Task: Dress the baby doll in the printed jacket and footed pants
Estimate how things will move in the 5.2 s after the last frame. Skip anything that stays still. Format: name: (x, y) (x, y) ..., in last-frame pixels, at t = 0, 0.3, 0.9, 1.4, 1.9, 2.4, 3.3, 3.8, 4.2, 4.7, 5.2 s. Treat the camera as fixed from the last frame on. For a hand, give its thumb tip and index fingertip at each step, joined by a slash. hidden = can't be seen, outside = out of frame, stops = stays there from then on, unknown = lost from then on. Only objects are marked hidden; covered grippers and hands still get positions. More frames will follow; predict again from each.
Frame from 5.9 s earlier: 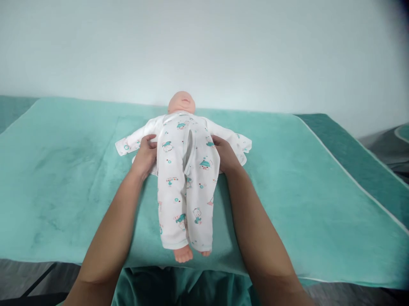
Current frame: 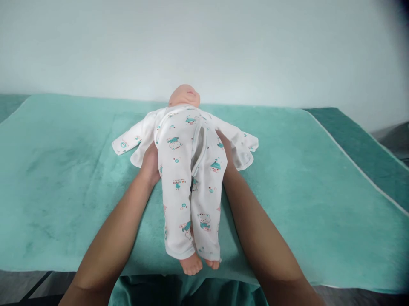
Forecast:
white printed baby pants: (191, 183) (191, 182) (189, 178) (189, 178) (189, 177) (186, 189) (185, 191) (185, 194) (184, 188) (187, 196) (184, 182)
left hand: (167, 139)/(170, 138) (167, 139)/(173, 141) (162, 132)/(175, 137) (162, 139)/(166, 138) (166, 141)/(170, 138) (148, 185)/(151, 182) (178, 248)/(177, 231) (166, 247)/(169, 235) (157, 253)/(163, 239) (156, 254)/(157, 254) (150, 204)/(153, 195)
right hand: (207, 138)/(204, 134) (206, 139)/(202, 137) (205, 140)/(202, 135) (213, 130)/(209, 135) (213, 132)/(208, 129) (201, 224)/(201, 208) (185, 239)/(184, 238) (194, 252)/(192, 248) (208, 255)/(207, 249) (233, 290)/(233, 284) (215, 185)/(208, 175)

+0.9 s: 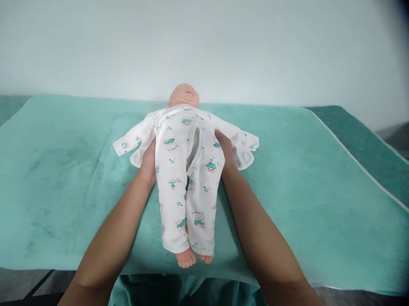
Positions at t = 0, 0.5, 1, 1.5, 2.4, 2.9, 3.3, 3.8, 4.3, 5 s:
white printed baby pants: (189, 178) (188, 178) (189, 177) (185, 189) (185, 191) (184, 194) (183, 188) (186, 196) (184, 182) (185, 182)
left hand: (162, 132)/(174, 137) (162, 139)/(165, 138) (166, 141)/(169, 138) (148, 186)/(150, 182) (177, 248)/(176, 231) (166, 247)/(169, 236) (157, 253)/(163, 239) (156, 254)/(157, 254) (150, 204)/(153, 195) (166, 173)/(167, 170)
right hand: (204, 139)/(201, 134) (213, 130)/(209, 135) (212, 131)/(207, 129) (200, 224)/(200, 208) (184, 240)/(184, 239) (194, 253)/(192, 248) (208, 255)/(207, 249) (232, 290)/(232, 285) (215, 185)/(208, 175) (199, 174)/(196, 170)

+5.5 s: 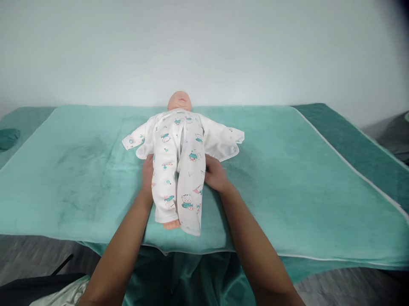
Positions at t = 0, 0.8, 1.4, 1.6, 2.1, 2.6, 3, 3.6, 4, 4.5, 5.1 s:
white printed baby jacket: (181, 127) (181, 127) (181, 132) (179, 131) (177, 136) (182, 142) (183, 148) (182, 149) (183, 148) (183, 149) (181, 146)
right hand: (194, 168)/(192, 169) (196, 173)/(196, 175) (224, 150)/(231, 150) (222, 126)/(219, 126) (182, 109)/(185, 116) (186, 114)/(190, 118) (183, 116)/(186, 121) (183, 113)/(182, 113) (179, 122)/(180, 115) (182, 117)/(182, 110) (179, 133)/(187, 131)

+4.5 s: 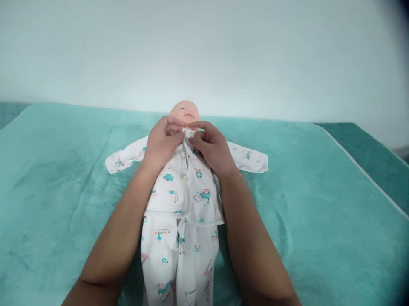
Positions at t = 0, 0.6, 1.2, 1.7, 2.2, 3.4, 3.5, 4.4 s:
white printed baby jacket: (185, 176) (184, 172) (180, 173) (180, 175) (181, 176) (179, 176) (178, 176) (170, 176)
left hand: (184, 136)/(182, 127) (176, 142)/(187, 135) (179, 155)/(179, 157) (184, 150)/(184, 154) (186, 149)/(182, 150) (185, 154)/(181, 146) (183, 155)/(179, 146) (175, 182)/(177, 186)
right hand: (188, 139)/(189, 129) (184, 163)/(195, 163) (184, 153)/(191, 159) (185, 145)/(192, 153) (186, 145)/(192, 155) (182, 164)/(187, 151) (182, 164)/(187, 150) (179, 192)/(198, 196)

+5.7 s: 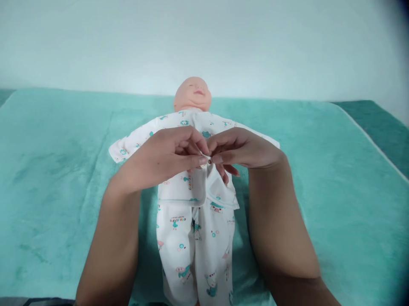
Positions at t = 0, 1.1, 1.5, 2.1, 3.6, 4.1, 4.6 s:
white printed baby jacket: (197, 158) (198, 158) (198, 159) (197, 158) (197, 161) (192, 161) (191, 167)
left hand: (209, 159)/(207, 157) (201, 168)/(211, 159) (203, 166)/(210, 167) (200, 165)/(202, 169) (164, 175)/(157, 188) (154, 202)/(158, 197) (151, 206)/(152, 209)
right hand: (210, 161)/(205, 163) (207, 167)/(206, 168) (205, 169)/(206, 169) (205, 165)/(203, 168) (218, 163)/(219, 163) (225, 212)/(214, 196) (232, 219)/(225, 213)

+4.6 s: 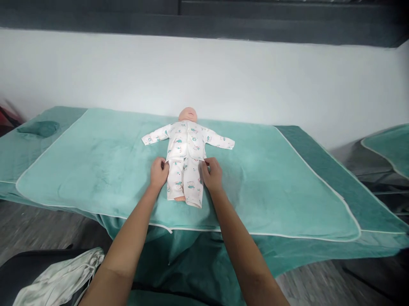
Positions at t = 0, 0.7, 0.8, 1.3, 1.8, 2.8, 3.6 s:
left hand: (166, 163)/(166, 165) (150, 143)/(146, 135) (149, 141)/(148, 134) (141, 140)/(143, 136) (148, 138)/(148, 130) (150, 139)/(148, 135) (145, 137)/(145, 139)
right hand: (204, 162)/(202, 164) (212, 153)/(212, 156) (224, 148)/(228, 146) (233, 146)/(237, 143) (234, 145)/(235, 138) (229, 144)/(229, 139) (232, 142)/(229, 138)

